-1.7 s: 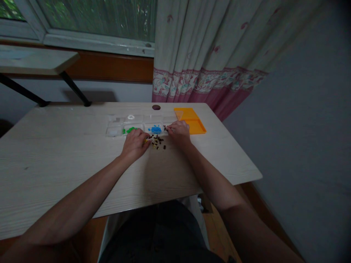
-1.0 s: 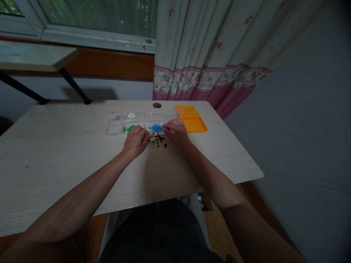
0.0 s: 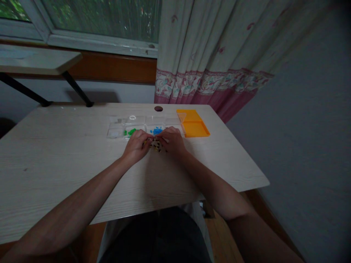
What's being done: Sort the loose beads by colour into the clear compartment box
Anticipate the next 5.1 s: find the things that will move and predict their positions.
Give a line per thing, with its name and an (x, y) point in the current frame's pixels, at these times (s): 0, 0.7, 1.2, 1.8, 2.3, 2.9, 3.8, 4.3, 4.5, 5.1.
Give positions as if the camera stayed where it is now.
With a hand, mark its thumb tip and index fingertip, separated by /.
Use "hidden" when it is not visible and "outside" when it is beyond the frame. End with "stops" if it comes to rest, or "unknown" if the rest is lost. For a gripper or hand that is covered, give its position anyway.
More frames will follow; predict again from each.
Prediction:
dark brown bead: hidden hidden hidden hidden (150, 142) (153, 137) (159, 134) hidden hidden hidden
left hand: (151, 140)/(153, 138) (149, 140)/(151, 138) (152, 148)/(150, 144) (150, 147)/(149, 144) (150, 146)/(149, 145) (152, 138)/(150, 140) (149, 139)/(152, 135) (149, 140)/(153, 136) (150, 141)/(154, 138) (153, 148)/(153, 146)
right hand: (158, 137)/(155, 137) (172, 127)/(170, 128) (170, 128)/(169, 129) (170, 128)/(168, 129) (168, 128)/(167, 130) (153, 141)/(152, 138) (161, 135)/(159, 136) (171, 129)/(171, 131) (171, 128)/(170, 130) (164, 132)/(163, 134)

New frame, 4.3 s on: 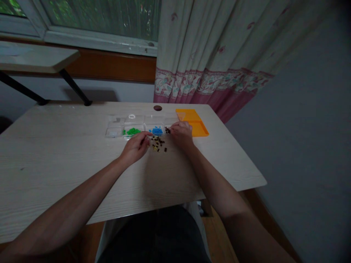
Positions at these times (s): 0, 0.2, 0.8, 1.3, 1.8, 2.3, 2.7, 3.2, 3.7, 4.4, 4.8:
dark brown bead: hidden hidden hidden (151, 141) (151, 139) (161, 133) hidden hidden hidden hidden hidden
left hand: (148, 139)/(152, 136) (149, 141)/(153, 138) (151, 148)/(151, 146) (152, 146)/(151, 145) (150, 138)/(147, 142) (147, 136)/(148, 140) (145, 137)/(145, 138) (147, 144)/(144, 143) (147, 143)/(146, 143) (148, 146)/(145, 144) (149, 146)/(147, 143)
right hand: (170, 129)/(170, 131) (170, 128)/(169, 130) (163, 132)/(162, 133) (159, 136)/(159, 137) (153, 142)/(151, 140) (161, 133)/(160, 134) (174, 126)/(173, 128) (172, 127)/(171, 129) (170, 128)/(169, 130) stops

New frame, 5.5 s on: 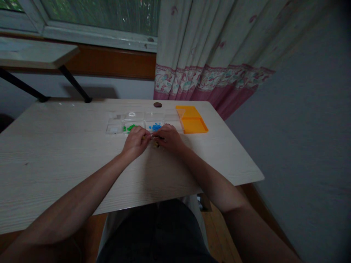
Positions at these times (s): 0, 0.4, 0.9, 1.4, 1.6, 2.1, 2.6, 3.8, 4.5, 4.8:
right hand: (152, 139)/(151, 137) (152, 138)/(152, 136) (157, 133)/(153, 131) (170, 122)/(170, 122) (175, 121)/(174, 122) (173, 121)/(172, 123) (158, 135)/(157, 130) (169, 125)/(170, 127) (164, 127)/(164, 129) (156, 137)/(154, 134)

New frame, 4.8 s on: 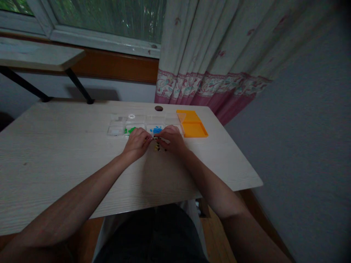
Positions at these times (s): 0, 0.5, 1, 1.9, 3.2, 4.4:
right hand: (156, 140)/(155, 137) (154, 139)/(151, 137) (174, 127)/(173, 128) (171, 127)/(170, 129) (156, 136)/(155, 136) (173, 125)/(172, 128)

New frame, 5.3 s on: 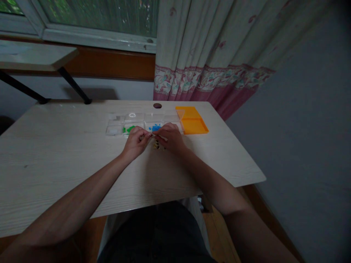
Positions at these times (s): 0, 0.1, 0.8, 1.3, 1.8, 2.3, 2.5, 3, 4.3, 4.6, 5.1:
dark brown bead: (152, 134) (152, 134) (169, 126) hidden hidden hidden hidden hidden hidden hidden hidden
left hand: (150, 134)/(149, 137) (150, 134)/(149, 138) (148, 135)/(150, 136) (151, 142)/(156, 136) (152, 142)/(152, 140) (150, 138)/(150, 138) (149, 135)/(148, 136) (150, 136)/(150, 138) (143, 136)/(144, 136) (149, 140)/(145, 136) (147, 141)/(146, 139)
right hand: (154, 136)/(152, 134) (154, 137)/(152, 135) (170, 126)/(169, 127) (171, 123)/(170, 124) (169, 124)/(168, 125) (164, 127)/(163, 128) (156, 137)/(153, 134) (154, 138)/(154, 138) (171, 124)/(169, 124) stops

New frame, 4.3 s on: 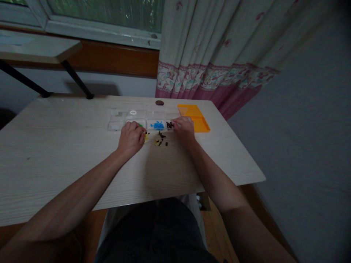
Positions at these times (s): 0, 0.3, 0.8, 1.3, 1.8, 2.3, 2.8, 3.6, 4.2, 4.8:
dark brown bead: hidden hidden hidden hidden hidden hidden hidden (151, 135) (154, 129) (162, 125)
left hand: (144, 133)/(145, 133) (150, 137)/(146, 133) (148, 137)/(147, 136) (148, 138)/(146, 136) (150, 131)/(148, 134) (151, 130)/(150, 136) (149, 134)/(147, 133) (151, 137)/(149, 136) (149, 130)/(148, 132) (164, 154)/(168, 151)
right hand: (173, 121)/(171, 122) (171, 122)/(170, 122) (172, 122)/(170, 122) (172, 122)/(170, 123) (163, 128)/(162, 127) (153, 134)/(152, 133) (175, 121)/(174, 122) (173, 122)/(172, 120) (157, 133)/(155, 130) (162, 126)/(161, 126)

